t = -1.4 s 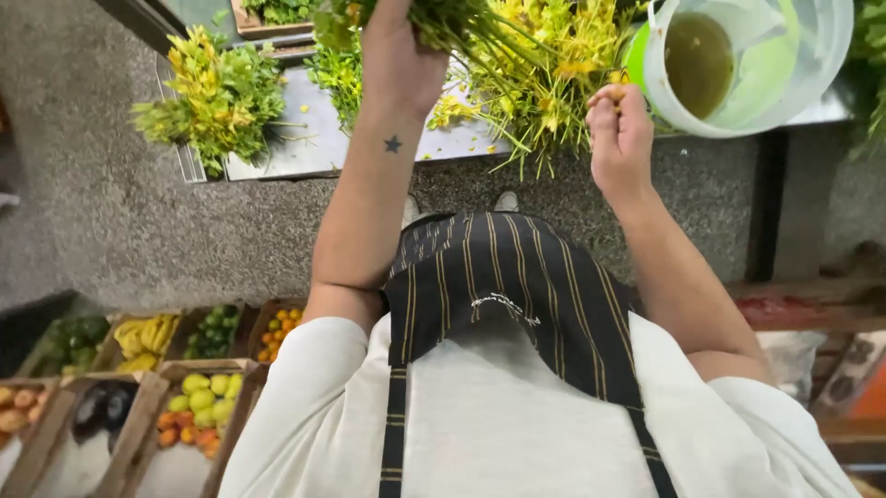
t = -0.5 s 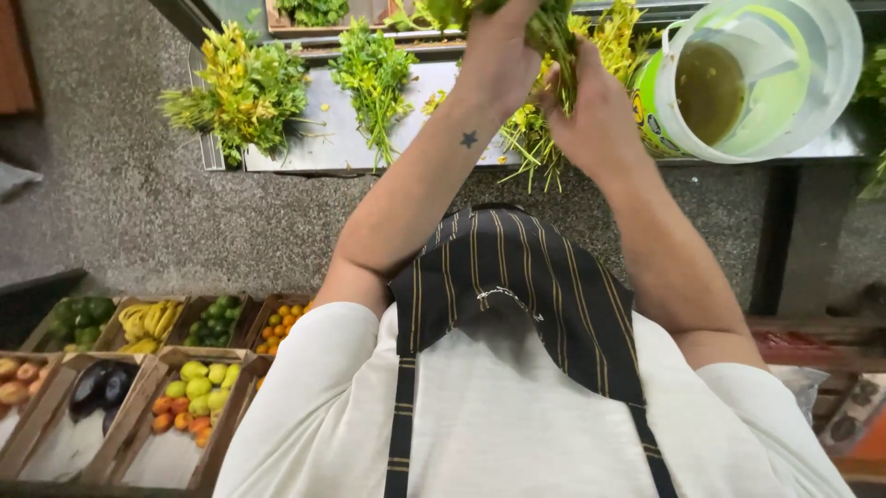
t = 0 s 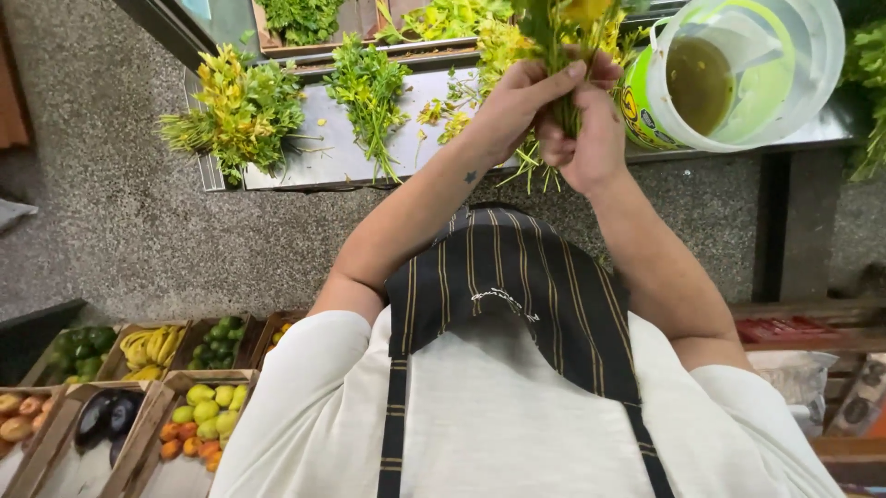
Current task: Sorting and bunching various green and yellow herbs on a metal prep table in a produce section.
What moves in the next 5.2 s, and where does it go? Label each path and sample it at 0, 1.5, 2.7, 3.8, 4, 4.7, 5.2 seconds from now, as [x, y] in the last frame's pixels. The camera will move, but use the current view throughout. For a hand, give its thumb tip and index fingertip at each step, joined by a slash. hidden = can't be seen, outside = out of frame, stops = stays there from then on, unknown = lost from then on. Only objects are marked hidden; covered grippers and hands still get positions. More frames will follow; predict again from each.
bunch of green parsley with some yellow leaves: [562, 41] [481, 45] [484, 68] [507, 79] [508, 80] [455, 57] [472, 62]
left hand: [586, 74]/[606, 68] [505, 84]/[528, 86] [508, 137]/[529, 123] [514, 143]/[507, 165] [509, 135]/[510, 163] [455, 93]/[475, 103] [500, 87]/[513, 68]
right hand: [572, 75]/[566, 117] [694, 65]/[682, 72] [548, 57]/[544, 57] [606, 2]/[608, 30] [576, 51]/[575, 58] [618, 53]/[631, 58] [567, 69]/[564, 63]

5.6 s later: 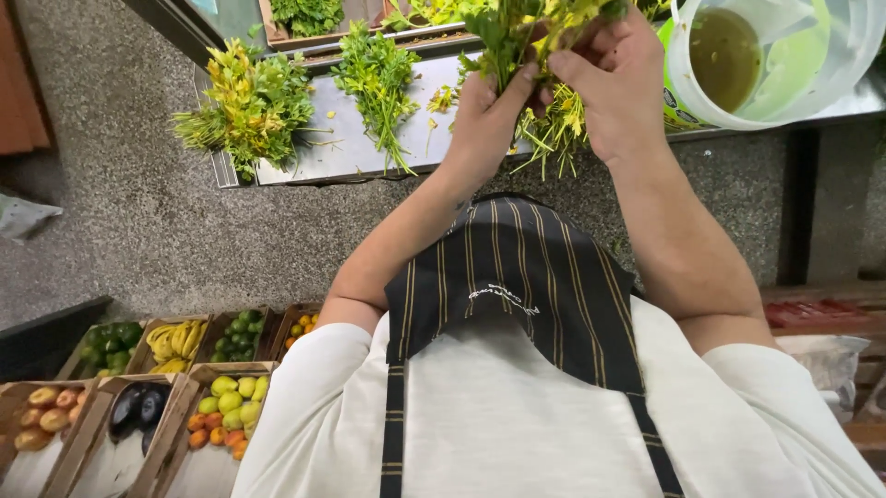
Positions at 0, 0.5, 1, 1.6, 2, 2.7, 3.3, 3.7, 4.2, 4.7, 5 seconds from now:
bunch of green parsley with some yellow leaves: [509, 39] [498, 37] [474, 23] [463, 21] [433, 25] [554, 37] [519, 17] [545, 41] [488, 37] [512, 35] [539, 55]
left hand: [534, 67]/[548, 78] [521, 68]/[530, 78] [500, 59]/[510, 70] [483, 65]/[490, 58] [485, 54]/[482, 57] [602, 94]/[572, 104] [559, 45]/[559, 45] [586, 87]/[582, 94] [545, 63]/[548, 69] [541, 68]/[553, 85] [562, 112]/[564, 123]
right hand: [547, 58]/[574, 34] [536, 68]/[547, 62] [552, 62]/[557, 70] [632, 24]/[649, 7] [609, 60]/[617, 58] [614, 99]/[640, 62] [643, 101]/[671, 56] [628, 73]/[657, 35] [623, 127]/[636, 102] [632, 105]/[655, 69] [584, 77]/[616, 33]

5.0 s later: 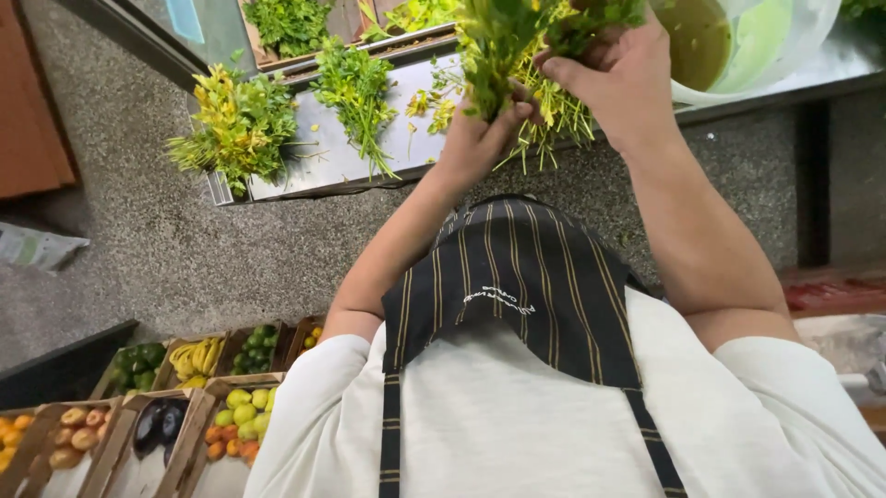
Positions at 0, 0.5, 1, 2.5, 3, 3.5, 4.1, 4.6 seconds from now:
bunch of green parsley with some yellow leaves: [494, 48] [485, 50] [502, 58] [476, 59] [487, 53] [482, 61] [511, 67] [563, 75]
left hand: [526, 103]/[531, 113] [498, 97]/[509, 101] [520, 132]/[445, 50] [490, 102]/[478, 77] [494, 95]/[482, 97] [462, 82]/[455, 86] [455, 79]/[443, 51] [420, 56]/[401, 34]
right hand: [537, 66]/[562, 19] [514, 94]/[487, 85] [495, 107]/[503, 126] [519, 83]/[513, 97] [511, 94]/[514, 95] [519, 99]/[519, 108] [516, 103]/[527, 120] [556, 105]/[562, 121]

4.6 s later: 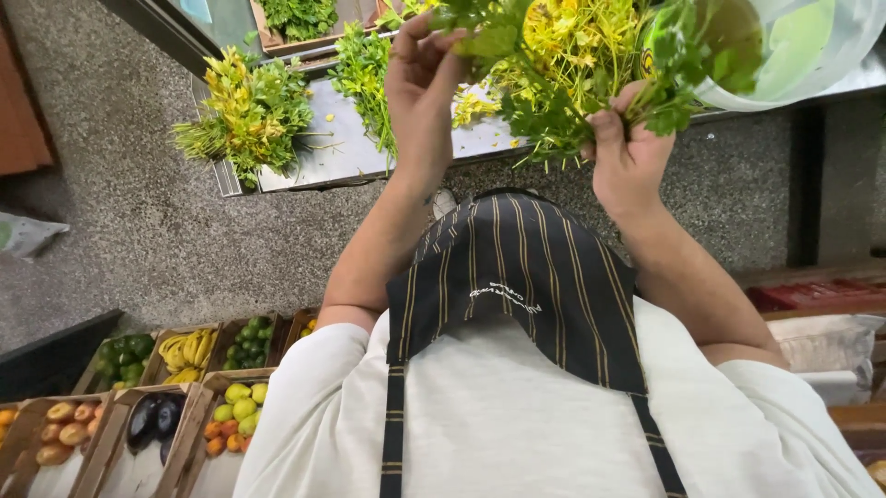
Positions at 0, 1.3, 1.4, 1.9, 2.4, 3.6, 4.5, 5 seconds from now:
bunch of green parsley with some yellow leaves: [616, 76] [698, 112] [688, 115] [663, 126] [655, 111] [646, 97] [673, 87] [577, 80]
left hand: [467, 50]/[449, 26] [557, 27]/[603, 27] [589, 82]/[605, 80] [546, 97]/[564, 107] [582, 72]/[584, 51] [600, 110]/[597, 90] [495, 65]/[490, 80] [569, 84]/[589, 59]
right hand: [604, 107]/[606, 123] [655, 120]/[655, 136] [648, 122]/[653, 134] [631, 143]/[640, 170] [639, 130]/[654, 131] [631, 124]/[650, 110] [663, 111]/[660, 131] [584, 124]/[557, 117]

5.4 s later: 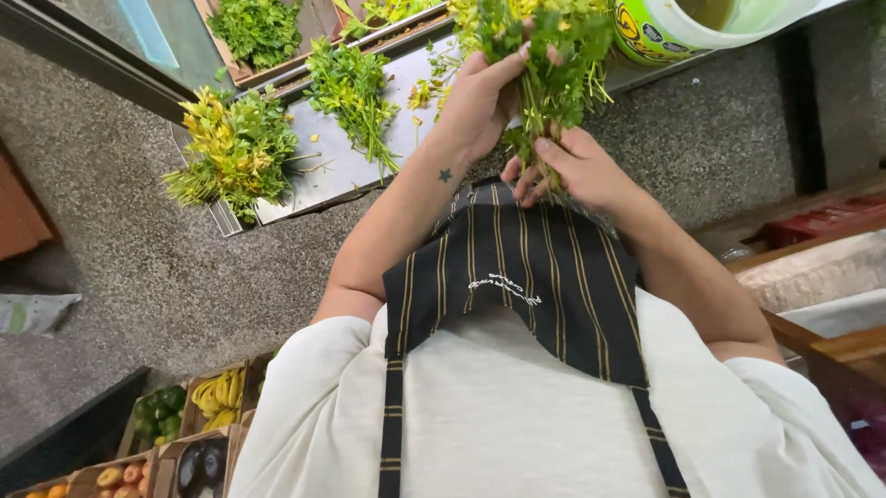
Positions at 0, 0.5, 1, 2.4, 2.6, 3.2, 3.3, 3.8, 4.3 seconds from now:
bunch of green parsley with some yellow leaves: [547, 72] [530, 63] [516, 76] [548, 52] [555, 55] [547, 63] [548, 66] [526, 80] [539, 76]
left hand: [527, 53]/[529, 44] [490, 18]/[501, 6] [459, 4]/outside [554, 94]/[514, 38] [525, 130]/[522, 90] [491, 141]/[485, 169] [478, 142]/[480, 158] [400, 130]/[412, 154] [498, 101]/[501, 107]
right hand: [532, 141]/[517, 152] [545, 148]/[529, 143] [585, 181]/[556, 182] [535, 60]/[528, 51] [552, 49]/[547, 51] [538, 64]/[523, 68] [532, 77]/[518, 81] [545, 106]/[544, 120] [530, 82]/[514, 84]

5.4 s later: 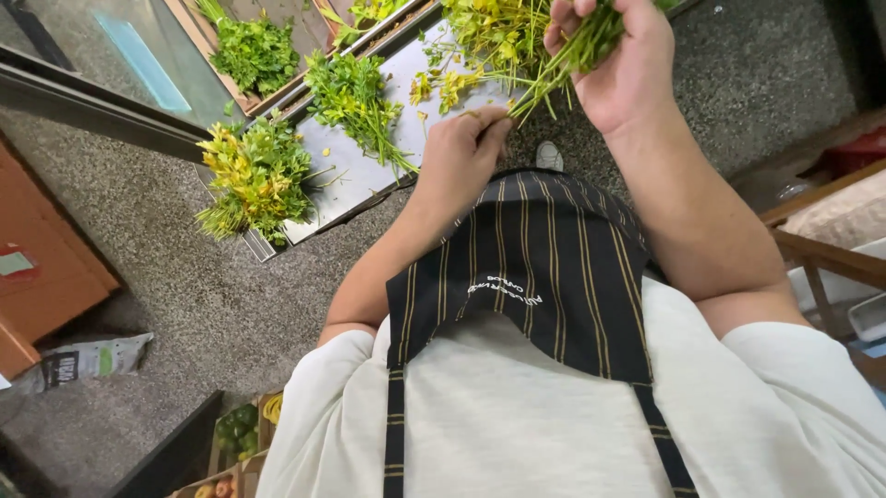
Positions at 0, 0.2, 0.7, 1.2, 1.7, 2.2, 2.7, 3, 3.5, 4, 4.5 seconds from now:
bunch of green parsley with some yellow leaves: [592, 36] [603, 34] [608, 18] outside outside outside outside outside outside outside outside
left hand: [504, 123]/[497, 150] [490, 136]/[493, 157] [483, 146]/[482, 162] [452, 163]/[434, 193] outside/[474, 8] outside outside outside/[544, 6] [537, 5]/[547, 27] outside outside
right hand: outside/[594, 8] outside outside outside outside outside outside outside outside outside outside

